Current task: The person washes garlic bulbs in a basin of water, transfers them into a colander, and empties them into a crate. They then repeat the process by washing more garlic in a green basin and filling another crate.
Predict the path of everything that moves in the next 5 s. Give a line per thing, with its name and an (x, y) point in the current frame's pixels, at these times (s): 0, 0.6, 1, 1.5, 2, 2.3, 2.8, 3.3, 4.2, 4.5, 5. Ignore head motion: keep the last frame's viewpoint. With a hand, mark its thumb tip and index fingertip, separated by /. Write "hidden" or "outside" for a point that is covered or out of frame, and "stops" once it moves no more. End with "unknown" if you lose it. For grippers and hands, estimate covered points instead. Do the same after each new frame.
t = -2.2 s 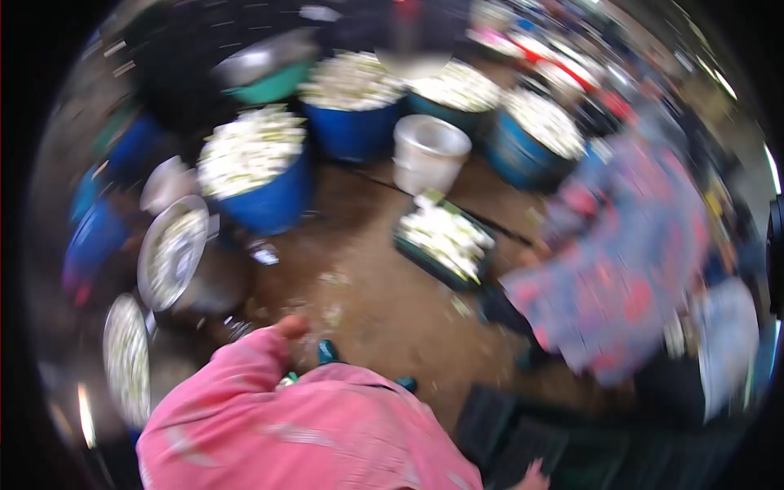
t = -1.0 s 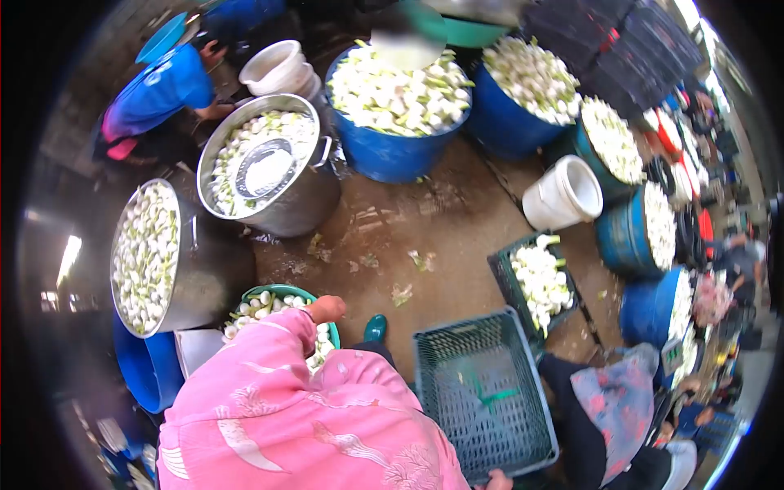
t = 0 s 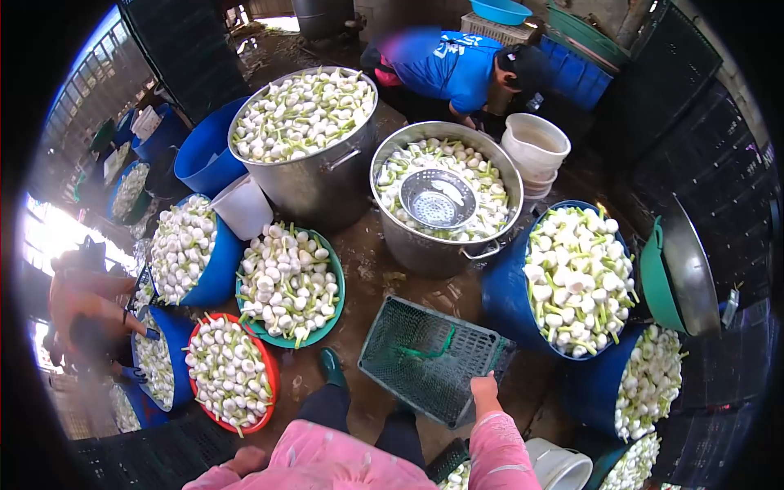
dark green plastic crate: (435, 360) (428, 327) (423, 307) stops
steel colander: (437, 198) (437, 198) (437, 198) (437, 198) (438, 198) (442, 209) (443, 212) (444, 214) (481, 181) (460, 196) (432, 234)
left hand: (259, 459)/(258, 459) (264, 482)/(264, 483) (240, 405)/(244, 409) (257, 364)/(262, 366) (307, 234)/(307, 241) (365, 194)/(365, 197) unknown
right hand: (478, 380)/(494, 372) (450, 322)/(463, 311) (420, 407)/(419, 407) (447, 304)/(446, 302) (459, 218)/(466, 212) (457, 222)/(463, 224) unknown

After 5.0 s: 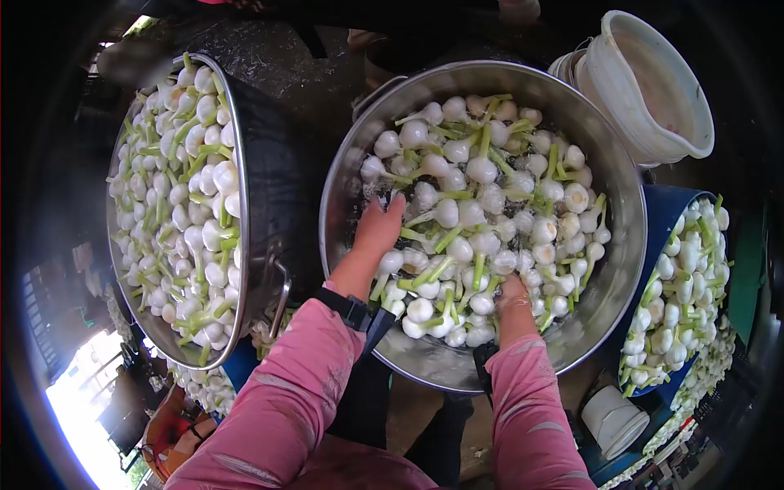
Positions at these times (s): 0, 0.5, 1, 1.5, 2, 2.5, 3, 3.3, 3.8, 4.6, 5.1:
steel colander: (472, 239) (503, 280) (547, 433) (531, 405) (508, 456) (556, 469) outside outside outside (306, 489) (297, 488)
colander load of garlic bulbs: (459, 227) (498, 268) (545, 404) (528, 368) (490, 346) stops
left hand: (399, 197)/(379, 197) (435, 257)/(444, 202) (509, 457)/(518, 426) (475, 394)/(498, 397) (454, 452)/(457, 443) outside outside outside outside outside outside
right hand: (500, 266)/(497, 261) (570, 325)/(563, 305) (586, 464)/(596, 439) (570, 393)/(563, 394) (535, 484)/(528, 473) outside/(560, 485) outside outside outside outside outside

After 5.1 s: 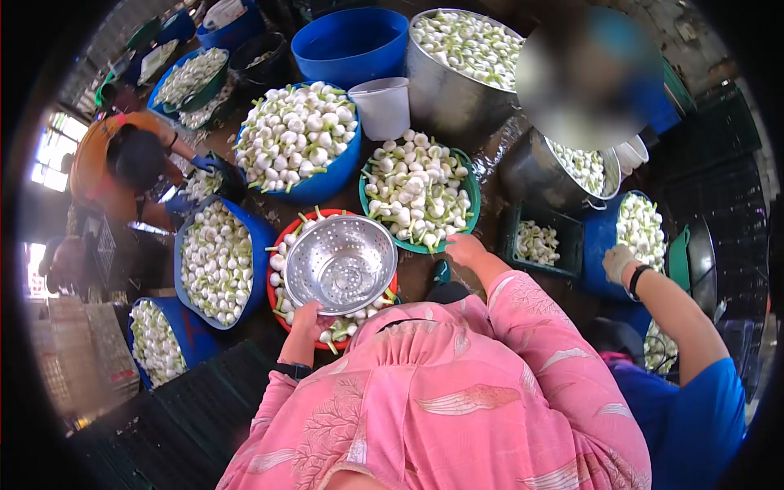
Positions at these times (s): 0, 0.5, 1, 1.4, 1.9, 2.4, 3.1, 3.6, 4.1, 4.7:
steel colander: (341, 265) (407, 216) (505, 171) (569, 86) (493, 69) (485, 85) (479, 92) (491, 76) (558, 128) (541, 282)
colander load of garlic bulbs: hidden hidden hidden hidden hidden (499, 61) (496, 67) (504, 45) (585, 96) (561, 243)
left hand: (321, 305)/(325, 301) (394, 247)/(399, 244) (505, 168)/(502, 169) (498, 77)/(494, 83) (458, 68)/(442, 77) (486, 55)/(471, 55) (481, 52)/(470, 54) (482, 27)/(481, 32) (578, 63)/(575, 68) (533, 236)/(537, 258)
right hand: (448, 249)/(447, 241) (543, 246)/(536, 248) (567, 176)/(559, 171) (596, 92)/(603, 88) (522, 50)/(520, 40) (523, 64)/(522, 57) (516, 78)/(512, 80) (537, 63)/(534, 62) (602, 136)/(595, 133) (587, 256)/(581, 259)

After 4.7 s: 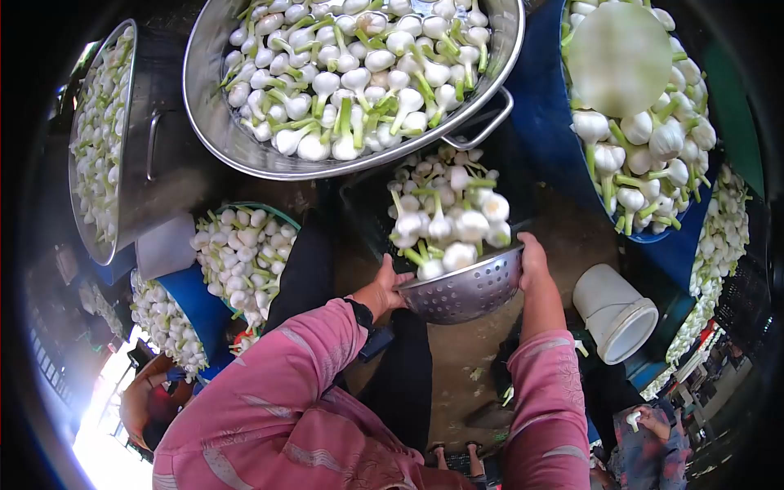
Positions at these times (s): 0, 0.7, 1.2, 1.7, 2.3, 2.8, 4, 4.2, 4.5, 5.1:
dark green plastic crate: (435, 202) (435, 202) (435, 202) (435, 202) (435, 202) (433, 207) (405, 269) (406, 270) (405, 272) (372, 294)
steel colander: (463, 282) (417, 7) outside (247, 203) (397, 231) (530, 300) (455, 175) stops
single garlic bulb: hidden hidden hidden (464, 276) (464, 276) (464, 276) (484, 261) (431, 276) (396, 279) hidden
left hand: (390, 255)/(420, 278) (240, 70)/(243, 91) (213, 67)/(222, 64) (291, 322)/(298, 319) (272, 317)/(276, 314) (374, 239)/(371, 237) (372, 334)/(369, 334) (374, 333)/(370, 334) (373, 335)/(370, 334) (373, 346)/(369, 344)
right hand: (520, 233)/(508, 242) (404, 9)/outside outside (233, 247)/(199, 212) (400, 295)/(403, 283) (551, 344)/(549, 324) (499, 261)/(507, 254) (467, 272)/(475, 259) (429, 278)/(429, 264) (360, 236)/(371, 224)

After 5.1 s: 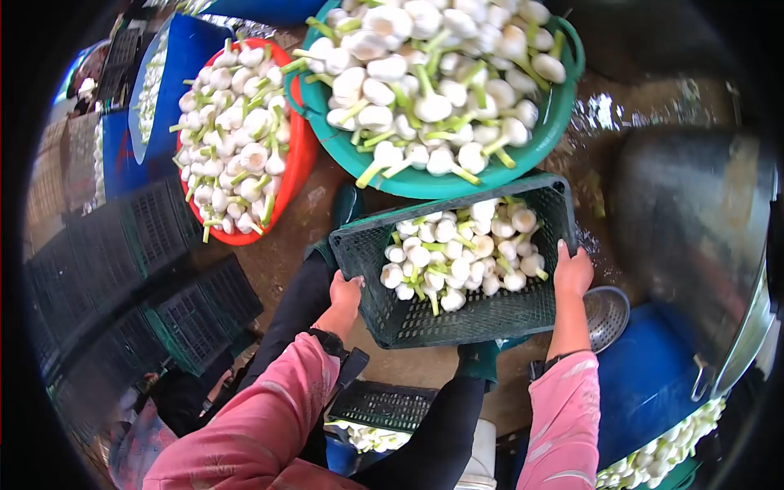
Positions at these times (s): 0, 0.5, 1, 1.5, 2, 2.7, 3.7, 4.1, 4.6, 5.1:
handful of garlic bulbs: hidden (463, 142) (462, 153) (456, 150) (454, 131) (482, 247) hidden hidden hidden hidden
handful of garlic bulbs: hidden hidden hidden hidden hidden hidden (454, 118) (455, 101) (463, 245) (457, 230)
left hand: (360, 283)/(358, 274) (398, 119)/(386, 139) (409, 116)/(426, 139) (418, 108)/(442, 124) (428, 108)/(438, 116) (402, 135)/(384, 149) (409, 97)/(429, 106) (413, 75)/(432, 79) (409, 222)/(404, 223) (413, 86)/(431, 107)
right hand: (562, 248)/(573, 257) (507, 93)/(525, 88) (486, 94)/(481, 114) (483, 102)/(470, 120) (475, 105)/(460, 113) (548, 123)/(552, 117) (480, 103)/(480, 108) (481, 93)/(484, 94) (519, 264)/(525, 259) (497, 61)/(518, 61)

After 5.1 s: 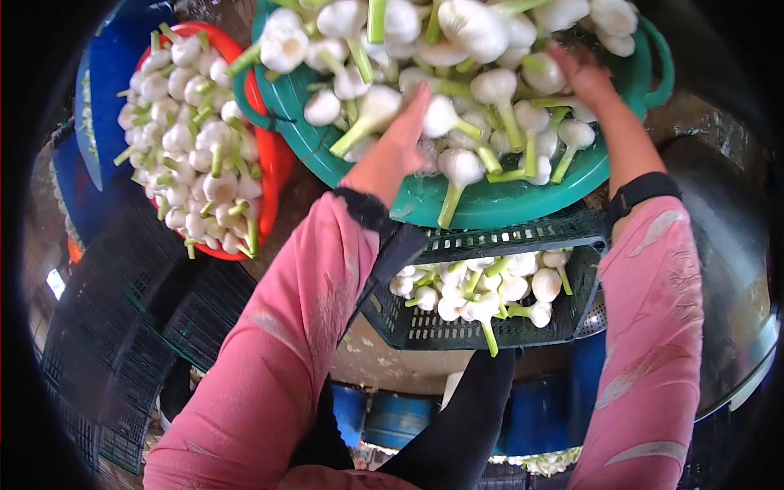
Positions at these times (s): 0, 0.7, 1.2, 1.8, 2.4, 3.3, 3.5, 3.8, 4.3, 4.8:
handful of garlic bulbs: (496, 116) (488, 116) (496, 180) (470, 292) (461, 287) hidden hidden hidden hidden hidden
handful of garlic bulbs: hidden hidden hidden hidden (495, 144) (502, 305) (477, 300) (477, 300) hidden hidden
handful of garlic bulbs: hidden hidden hidden hidden hidden hidden hidden (478, 115) (462, 137) (477, 327)
left hand: (427, 82)/(449, 105) (435, 81)/(460, 87) (432, 171)/(433, 119) (403, 298)/(388, 289) (444, 102)/(458, 118) (498, 337)/(503, 313) (463, 227)/(449, 203) (418, 73)/(408, 87) (448, 123)/(443, 107) (467, 368)/(459, 331)
right hand: (549, 50)/(571, 47) (553, 87)/(527, 94) (587, 198)/(556, 156) (565, 292)/(559, 283) (526, 94)/(535, 84) (556, 324)/(539, 309) (608, 281)/(611, 265) (556, 65)/(563, 72) (515, 113)/(491, 111) (524, 329)/(532, 315)

